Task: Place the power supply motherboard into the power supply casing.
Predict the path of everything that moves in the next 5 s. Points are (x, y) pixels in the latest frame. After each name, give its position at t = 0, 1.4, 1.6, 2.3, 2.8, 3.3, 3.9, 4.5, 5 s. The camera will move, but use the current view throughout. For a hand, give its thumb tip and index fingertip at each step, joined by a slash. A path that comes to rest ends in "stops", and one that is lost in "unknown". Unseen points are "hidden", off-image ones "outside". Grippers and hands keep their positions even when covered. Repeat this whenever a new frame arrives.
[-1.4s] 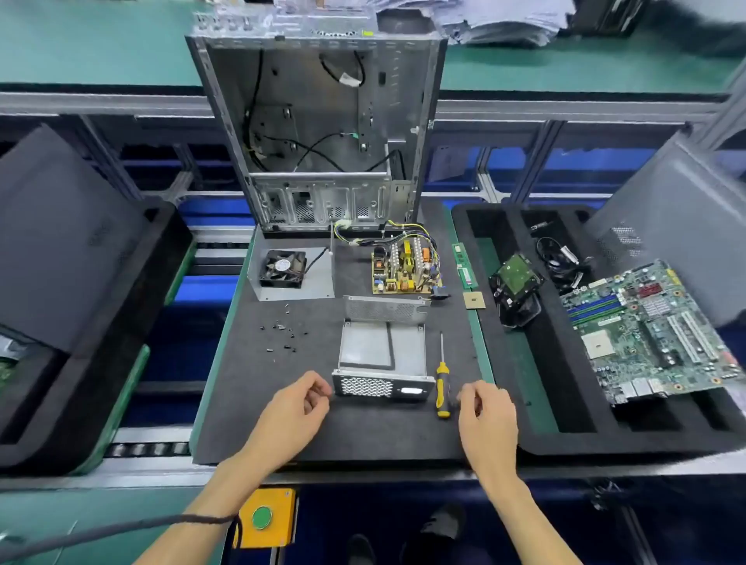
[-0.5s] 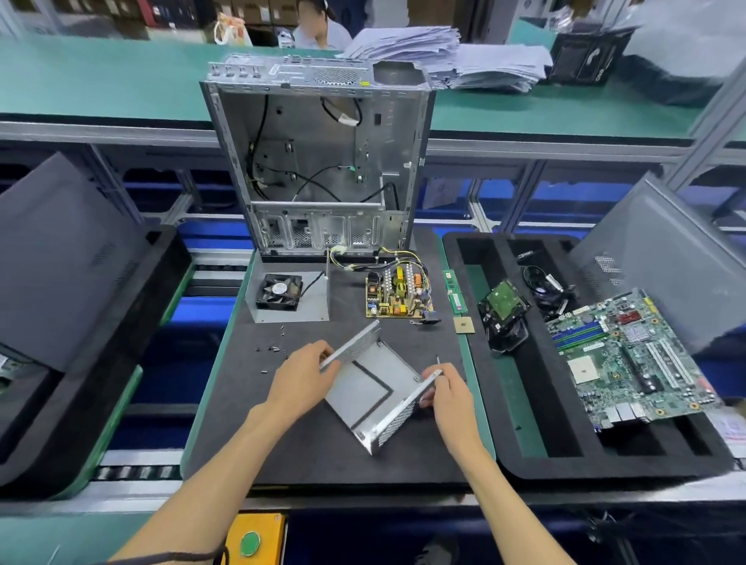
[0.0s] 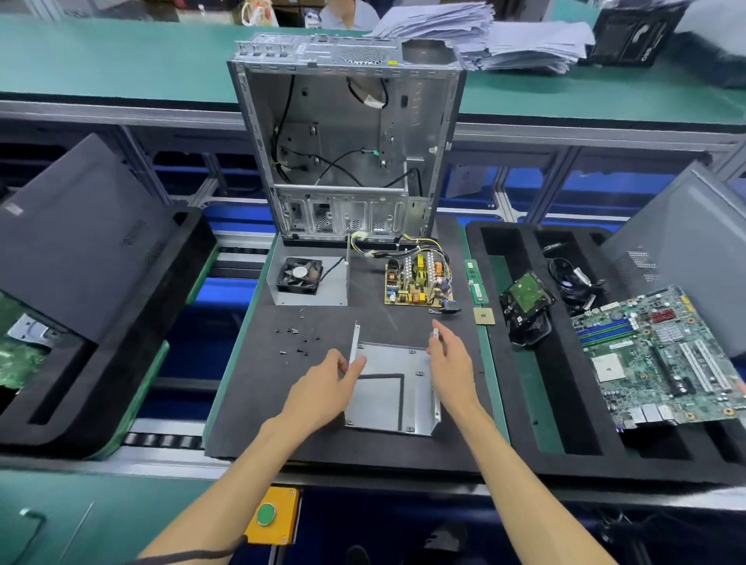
yellow power supply circuit board with wires: (416, 281) (416, 281) (416, 281) (414, 277) (427, 261) (416, 276) (403, 287) (393, 329) (394, 356)
left hand: (361, 357)/(345, 376) (361, 318)/(355, 314) (380, 292)/(378, 290) (385, 276)/(388, 275) (399, 256)/(391, 239) (390, 265)/(390, 248) (383, 252)/(369, 262) (315, 278)/(323, 265) (312, 304)/(318, 298)
right hand: (435, 336)/(435, 318) (439, 319)/(441, 314) (440, 294)/(440, 295) (430, 272)/(437, 281) (450, 255)/(454, 270) (441, 257)/(446, 257) (425, 269)/(430, 265) (402, 301)/(402, 292) (394, 324)/(392, 318)

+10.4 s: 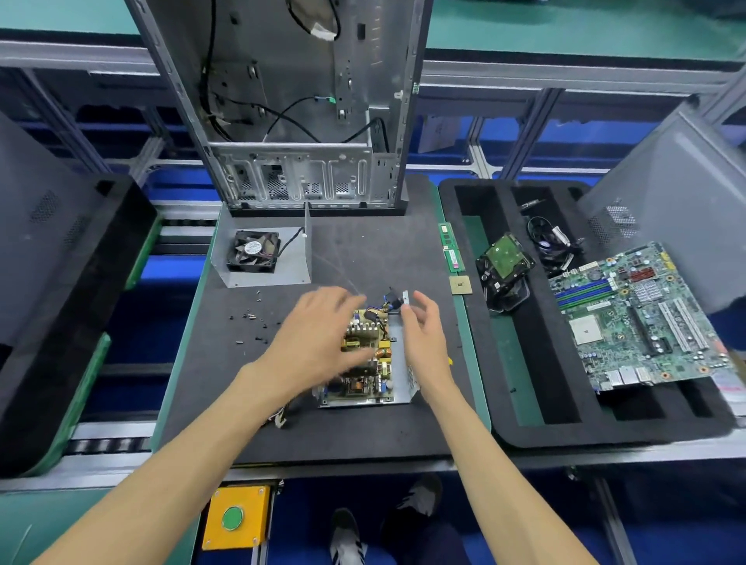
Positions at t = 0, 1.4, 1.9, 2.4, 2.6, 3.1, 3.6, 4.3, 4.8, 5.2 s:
left hand: (375, 349)/(360, 287) (368, 369)/(371, 327) (374, 364)/(373, 317) (366, 367)/(371, 321) (364, 366)/(369, 320) (326, 341)/(303, 311) (330, 333)/(305, 303) (364, 367)/(359, 321) (363, 367)/(357, 320) (368, 344)/(366, 318)
right hand: (406, 303)/(413, 291) (403, 305)/(407, 295) (402, 305)/(405, 293) (402, 305)/(403, 293) (404, 305)/(402, 293) (403, 304)/(400, 291) (408, 305)/(407, 291) (407, 305)/(405, 293) (408, 304)/(406, 291) (442, 351)/(459, 342)

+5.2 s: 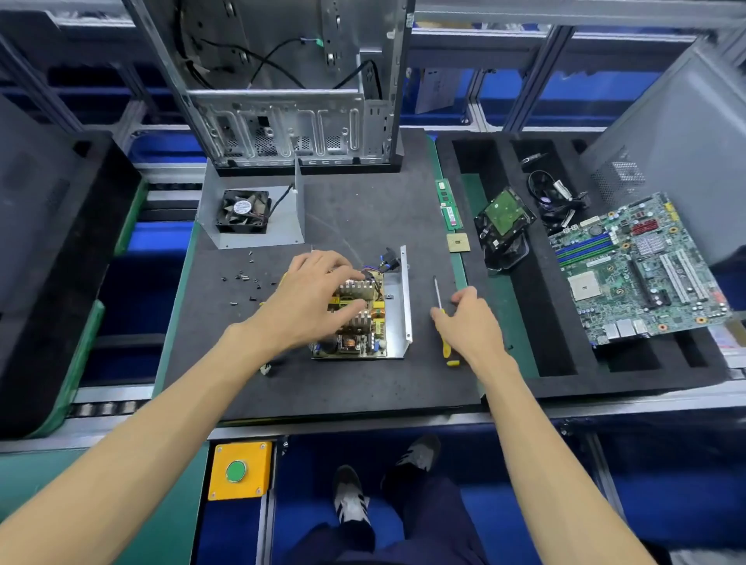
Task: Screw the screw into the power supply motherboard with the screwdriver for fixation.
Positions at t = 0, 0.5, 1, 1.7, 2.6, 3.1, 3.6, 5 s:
yellow and black screwdriver: (444, 323) (390, 229) (307, 239) (317, 242) (364, 271) (391, 274) (421, 288) (438, 314)
small screw: hidden hidden hidden (281, 193) (331, 217) (355, 217) (381, 232) (366, 307)
left hand: (363, 300)/(361, 274) (247, 282)/(260, 279) (267, 280)/(269, 280) (273, 198)/(280, 194) (330, 216)/(335, 220) (355, 214)/(359, 216) (380, 233)/(385, 235) (346, 340)/(350, 308)
right hand: (439, 308)/(456, 300) (397, 219)/(382, 213) (310, 234)/(303, 234) (320, 234)/(309, 232) (366, 262)/(357, 259) (389, 264)/(380, 263) (414, 279)/(408, 281) (443, 305)/(445, 299)

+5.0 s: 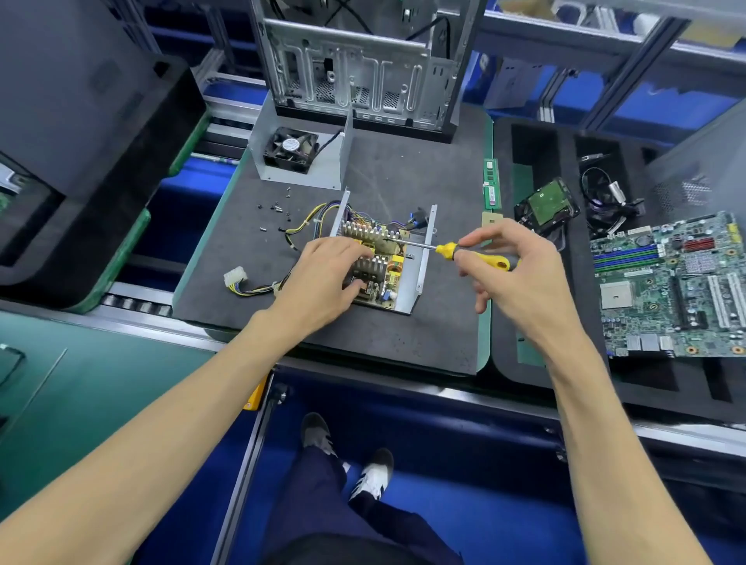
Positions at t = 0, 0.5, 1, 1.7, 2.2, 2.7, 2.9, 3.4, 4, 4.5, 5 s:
yellow and black screwdriver: (451, 252) (439, 286) (424, 282) (418, 279) (414, 265) (399, 258) (405, 257) (408, 253) (411, 255) (402, 252) (404, 250)
small screw: (384, 239) (395, 312) (389, 303) (389, 304) hidden hidden hidden hidden hidden hidden hidden
left hand: (359, 282)/(370, 252) (350, 282)/(369, 252) (353, 282)/(369, 251) (355, 284)/(369, 251) (346, 263)/(367, 248) (381, 259)/(409, 264) (420, 263)/(408, 244) (414, 259)/(420, 254) (412, 258)/(423, 255) (420, 263)/(411, 244) (407, 253)/(415, 247)
right hand: (459, 253)/(463, 247) (444, 280)/(447, 279) (419, 280)/(425, 277) (411, 280)/(413, 279) (386, 264)/(413, 270) (384, 278)/(401, 271) (394, 279)/(409, 274) (389, 272)/(394, 262) (394, 275)/(402, 259) (394, 278)/(400, 270) (396, 268)/(401, 255)

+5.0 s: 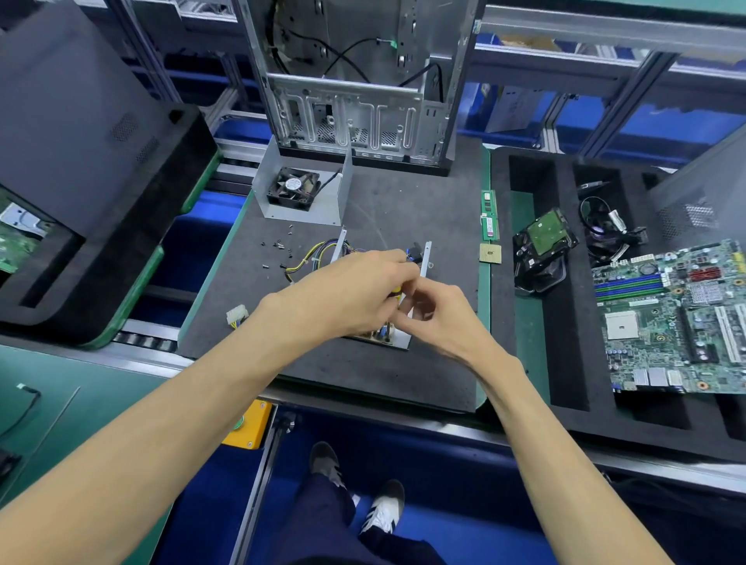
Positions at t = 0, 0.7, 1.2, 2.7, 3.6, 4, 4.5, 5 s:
yellow and black screwdriver: (396, 294) (398, 293) (404, 296) (350, 227) (341, 226) (339, 224) (356, 226) (383, 218)
small screw: hidden hidden hidden hidden hidden (293, 181) (311, 189) (339, 181)
left hand: (399, 296)/(408, 290) (413, 299)/(394, 285) (415, 311)/(409, 295) (286, 243)/(289, 248) (278, 253)/(281, 254) (286, 181)/(295, 179) (304, 188)/(310, 187) (338, 175)/(340, 185)
right hand: (389, 311)/(393, 299) (395, 315)/(400, 313) (399, 316)/(388, 308) (357, 228)/(348, 228) (348, 229)/(338, 226) (348, 226)/(334, 223) (363, 225)/(352, 226) (383, 224)/(384, 218)

